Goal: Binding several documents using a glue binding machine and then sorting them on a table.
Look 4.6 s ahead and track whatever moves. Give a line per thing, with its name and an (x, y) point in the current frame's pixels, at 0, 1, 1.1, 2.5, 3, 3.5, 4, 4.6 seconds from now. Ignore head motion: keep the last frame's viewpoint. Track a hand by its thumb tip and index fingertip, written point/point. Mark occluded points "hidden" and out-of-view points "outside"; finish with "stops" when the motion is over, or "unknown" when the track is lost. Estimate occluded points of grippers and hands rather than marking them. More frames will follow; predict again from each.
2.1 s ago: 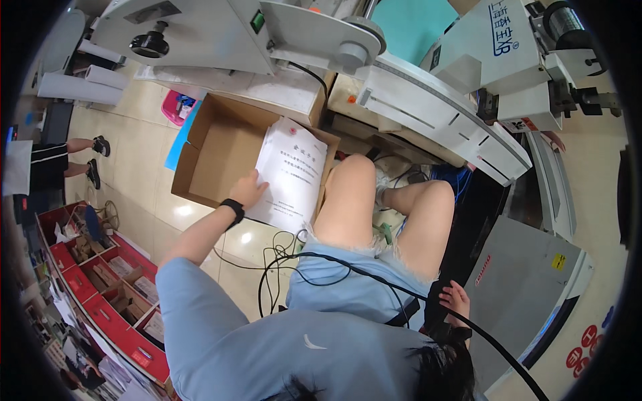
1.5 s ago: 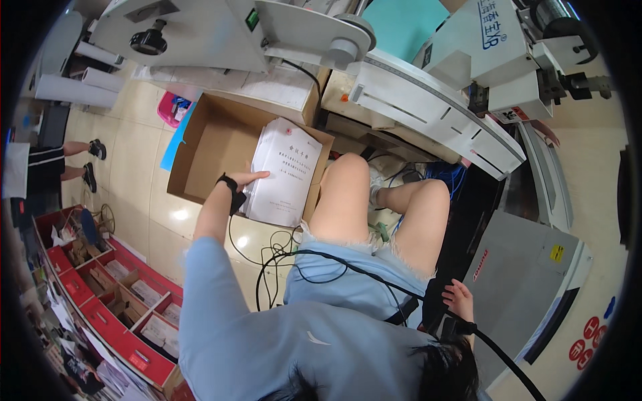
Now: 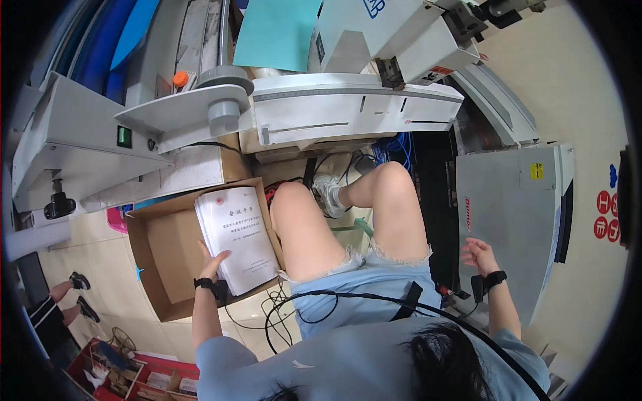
stack of white booklets: (238, 239) (233, 231) (230, 228) (234, 371) (172, 381) outside outside hidden
open cardboard box: (181, 251) (181, 251) (181, 251) (167, 284) (176, 247) (213, 236) stops
left hand: (227, 252)/(215, 241) (242, 273)/(224, 260) (242, 278)/(222, 264) (235, 320)/(215, 321) (241, 247)/(216, 254) (233, 391)/(214, 371) outside outside
right hand: (471, 243)/(466, 239) (270, 259)/(235, 259) (249, 265)/(209, 269) (232, 373)/(199, 358) outside/(142, 399) outside outside unknown

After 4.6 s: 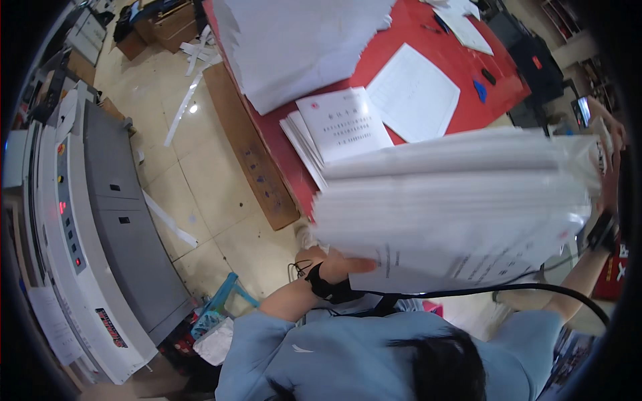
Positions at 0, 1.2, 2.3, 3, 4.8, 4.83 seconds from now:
stack of white booklets: (451, 211) (345, 108) hidden hidden outside outside
thick stack of bound white booklets: (55, 325) hidden (61, 337) (62, 337) outside outside
left hand: (373, 270)/(378, 223) (305, 383)/(288, 387) (67, 281)/(57, 282) (59, 269)/(50, 265) outside outside
right hand: (574, 228)/(546, 162) (383, 91)/(381, 74) unknown

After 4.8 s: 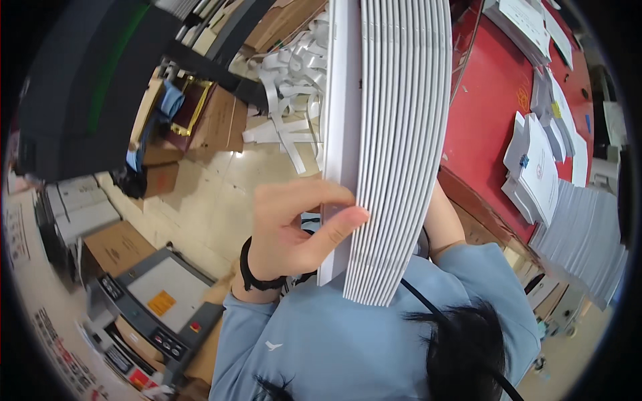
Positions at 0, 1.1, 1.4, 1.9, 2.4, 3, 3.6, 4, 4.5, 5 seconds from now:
stack of white booklets: (520, 25) (520, 25) (520, 25) (520, 25) (520, 25) (520, 25) (520, 25) (520, 25) (514, 30) (474, 126)
thick stack of bound white booklets: (387, 140) (483, 12) (508, 22) (525, 24) (522, 20) (536, 46) (555, 27) hidden hidden hidden
thin stack of bound white booklets: hidden hidden hidden hidden hidden (504, 84) (456, 125) (475, 126) (491, 129) (491, 129)
left hand: (362, 215)/(352, 206) outside outside outside outside outside/(564, 22) (533, 6)/(552, 18) unknown
right hand: (406, 119)/(374, 115) (480, 59)/(469, 48) (500, 68)/(492, 59) (504, 68)/(502, 66) (494, 64)/(497, 69) (497, 79)/(497, 83) (442, 136)/(441, 134) (452, 131)/(445, 137) (530, 42)/(531, 48) (470, 114)/(464, 133)

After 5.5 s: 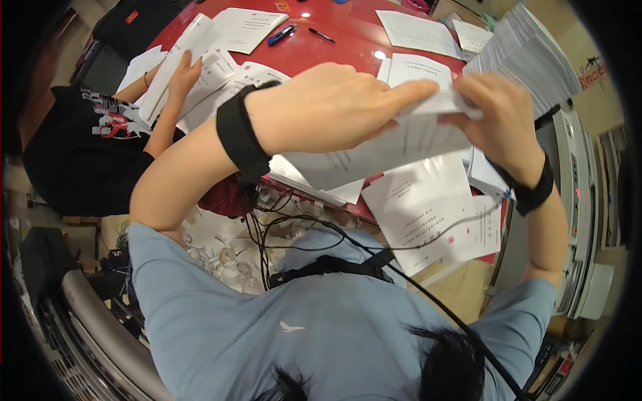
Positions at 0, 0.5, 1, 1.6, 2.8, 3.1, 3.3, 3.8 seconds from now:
stack of white booklets: (421, 211) (421, 211) (421, 211) (432, 217) (506, 250) (507, 210) (496, 205) (480, 214)
thick stack of bound white booklets: (391, 140) (335, 134) (328, 135) (350, 135) stops
thin stack of bound white booklets: (483, 229) (483, 229) (483, 229) (483, 229) (526, 235) (512, 200) (502, 196) (483, 206)
left hand: (370, 111)/(413, 66) (284, 110)/(291, 108) (283, 136)/(286, 110) (445, 219)/(474, 204) (491, 236)/(498, 210) (486, 220)/(491, 182) (480, 205)/(480, 166) (455, 218)/(452, 194)
right hand: (457, 116)/(458, 86) (365, 157)/(365, 155) (360, 168)/(380, 157) (421, 249)/(416, 244) (481, 272)/(489, 267) (508, 239)/(525, 222) (498, 223)/(514, 205) (480, 233)/(489, 221)

